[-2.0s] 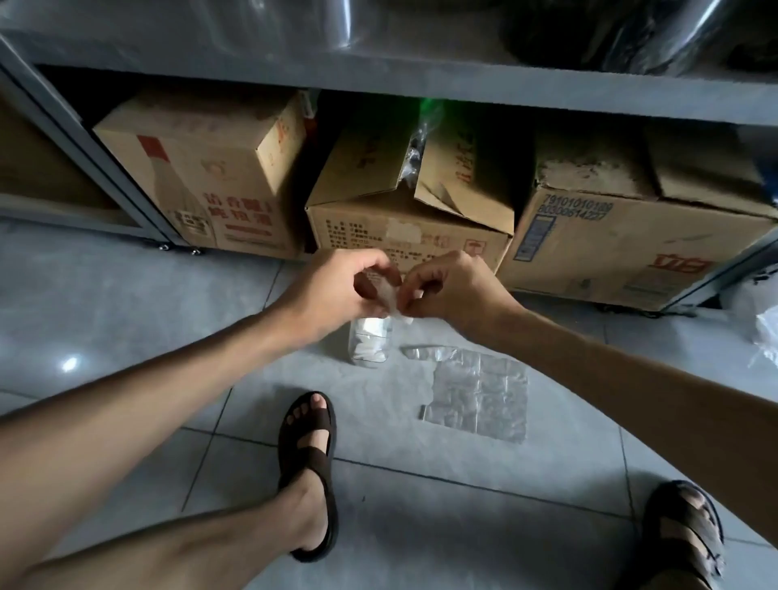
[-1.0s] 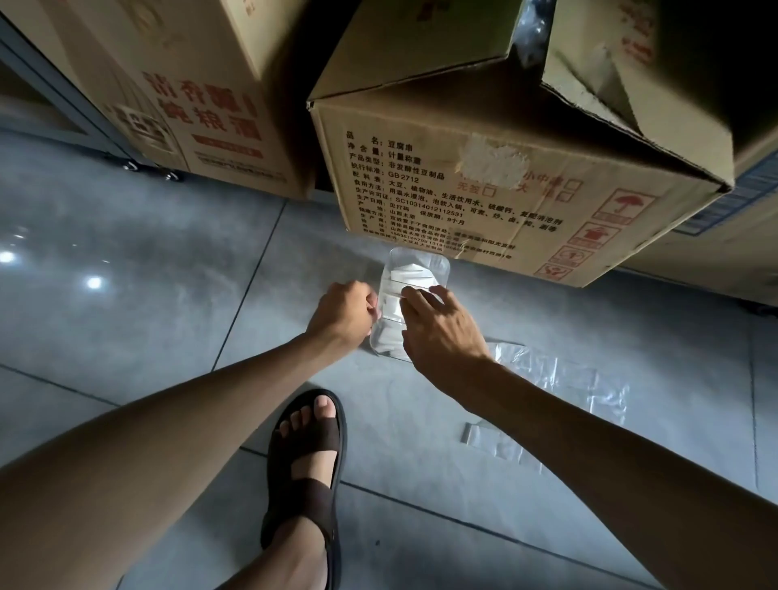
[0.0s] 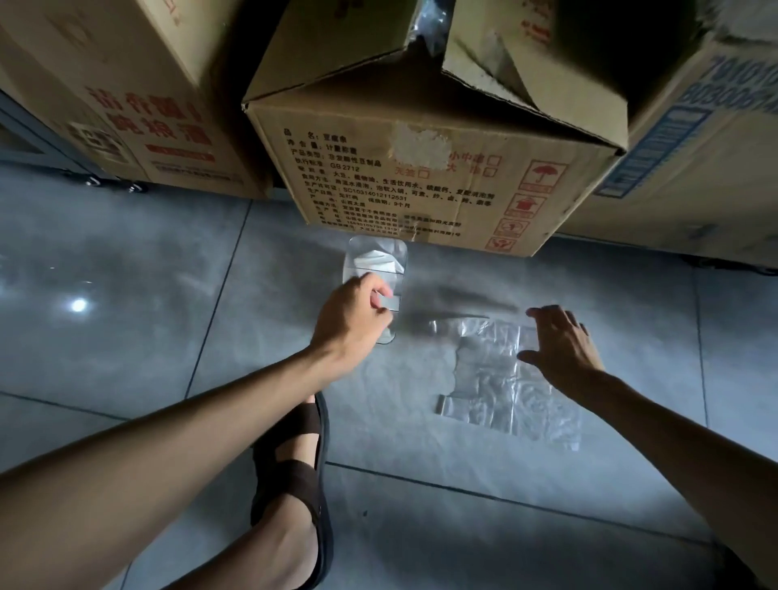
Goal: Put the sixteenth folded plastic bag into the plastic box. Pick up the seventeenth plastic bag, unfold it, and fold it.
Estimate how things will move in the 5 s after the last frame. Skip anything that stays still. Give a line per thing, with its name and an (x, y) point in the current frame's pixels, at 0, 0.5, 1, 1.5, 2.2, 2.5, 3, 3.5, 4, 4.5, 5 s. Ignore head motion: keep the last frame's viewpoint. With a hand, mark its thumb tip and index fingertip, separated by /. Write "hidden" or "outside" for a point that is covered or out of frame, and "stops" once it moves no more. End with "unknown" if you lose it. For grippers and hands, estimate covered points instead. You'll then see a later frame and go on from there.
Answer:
clear plastic bag with handles: (507, 378) (487, 388) outside hidden hidden hidden hidden hidden hidden hidden hidden
left hand: (385, 317)/(392, 302) (425, 350)/(435, 349) (533, 212)/(536, 323) unknown
right hand: (520, 357)/(532, 317) (529, 388)/(534, 391) unknown

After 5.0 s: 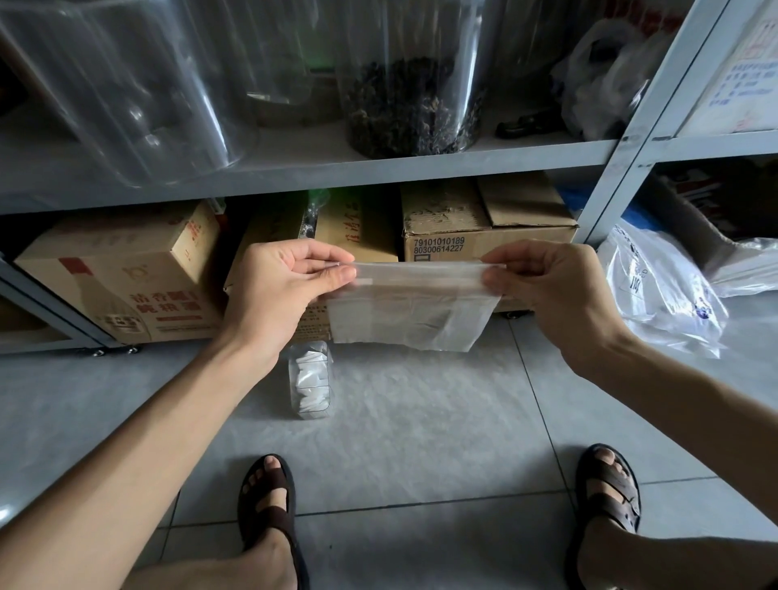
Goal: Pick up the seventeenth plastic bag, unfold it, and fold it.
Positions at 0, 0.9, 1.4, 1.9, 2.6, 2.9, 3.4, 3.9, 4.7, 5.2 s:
clear plastic bag with handles: (413, 304) (413, 299) (411, 296) (427, 316) (429, 348) (424, 346) (372, 341) (361, 344) (382, 371) (380, 359)
left hand: (354, 274)/(351, 261) (338, 234)/(345, 248) (339, 236)/(347, 254) (386, 300)/(381, 273) (387, 328)/(412, 315) (396, 334)/(412, 319) (372, 306)/(376, 289) (359, 301)/(362, 288) (387, 310)/(393, 308) (398, 300)/(388, 302)
right hand: (483, 277)/(485, 260) (493, 241)/(484, 242) (481, 248)/(472, 251) (463, 266)/(456, 262) (444, 287)/(439, 283) (448, 290)/(443, 275) (433, 344)/(420, 353) (440, 330)/(444, 312) (386, 323)/(389, 321) (397, 317)/(395, 316)

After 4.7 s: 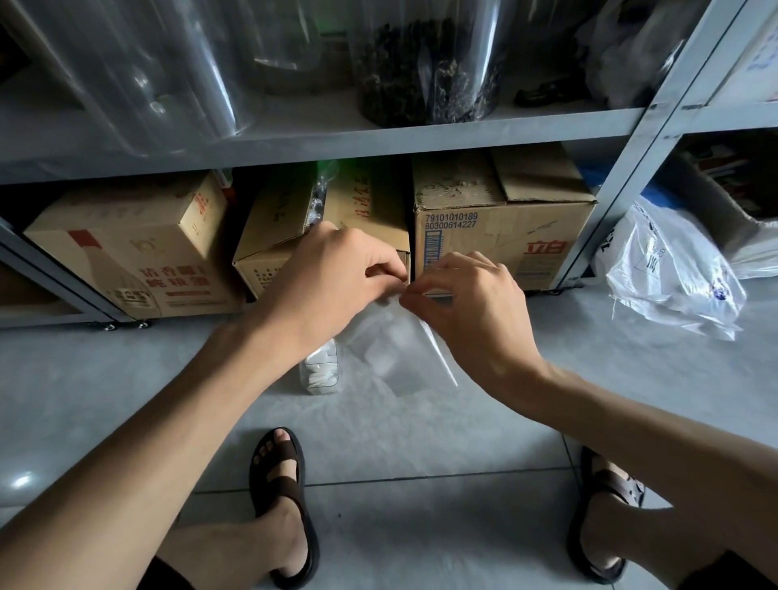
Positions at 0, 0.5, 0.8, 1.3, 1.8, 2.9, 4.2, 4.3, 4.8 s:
clear plastic bag with handles: (396, 343) (396, 330) (394, 312) (392, 326) (424, 288) (427, 269) (426, 296) (422, 289) (426, 303)
left hand: (402, 281)/(409, 279) (414, 270)/(404, 273) (408, 244)/(399, 255) (412, 254)/(407, 260) (412, 255)/(409, 263) (404, 280)/(406, 261) (404, 282)/(407, 268) (397, 276)/(402, 252) (409, 296)/(413, 298)
right hand: (401, 295)/(403, 293) (413, 289)/(411, 288) (416, 327)/(416, 327) (424, 339)/(410, 326) (441, 274)/(432, 288) (456, 279)/(459, 275) (441, 289)/(436, 257) (441, 295)/(437, 261) (448, 279)/(446, 254)

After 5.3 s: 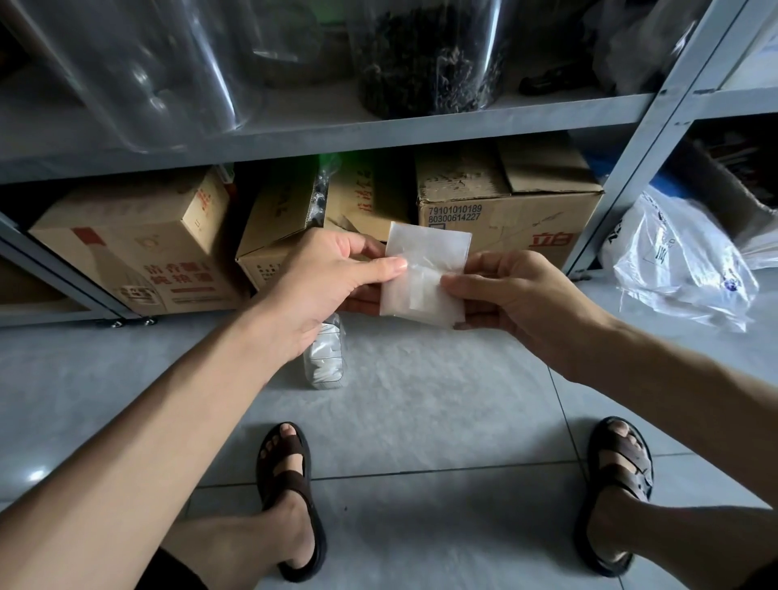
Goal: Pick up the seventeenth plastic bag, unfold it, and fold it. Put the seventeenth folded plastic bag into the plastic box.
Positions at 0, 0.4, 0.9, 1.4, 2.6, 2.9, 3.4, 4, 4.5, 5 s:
clear plastic bag with handles: (425, 274) (434, 278) (436, 286) (431, 293) (429, 281) (429, 282) (434, 280) (434, 299) (372, 297) (301, 296)
left hand: (406, 269)/(404, 269) (409, 281)/(413, 265) (384, 276)/(408, 284) (413, 309)/(415, 284) (421, 280)/(420, 274) (430, 292)/(425, 279) (416, 279)/(426, 267) (424, 299)/(422, 282) (377, 308)/(371, 268) (294, 314)/(294, 290)
right hand: (445, 285)/(442, 285) (453, 280)/(450, 276) (468, 276)/(456, 282) (466, 277)/(458, 293) (442, 289)/(437, 277) (439, 292)/(438, 287) (450, 276)/(448, 275) (454, 285)/(438, 293) (383, 312)/(388, 298) (312, 303)/(305, 306)

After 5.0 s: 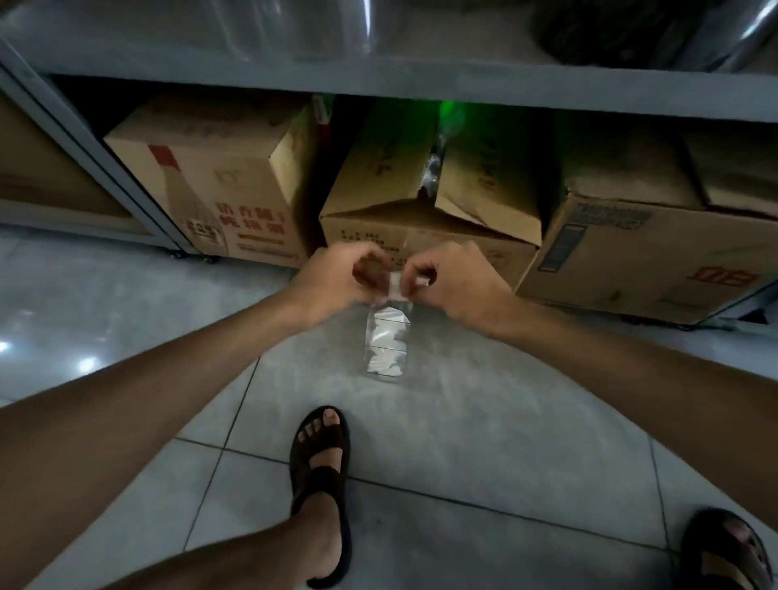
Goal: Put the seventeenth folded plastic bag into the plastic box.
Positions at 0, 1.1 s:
clear plastic bag with handles: (396, 286) (378, 313)
left hand: (383, 306)/(389, 277) (355, 328)/(362, 335)
right hand: (408, 297)/(401, 299) (403, 323)/(388, 325)

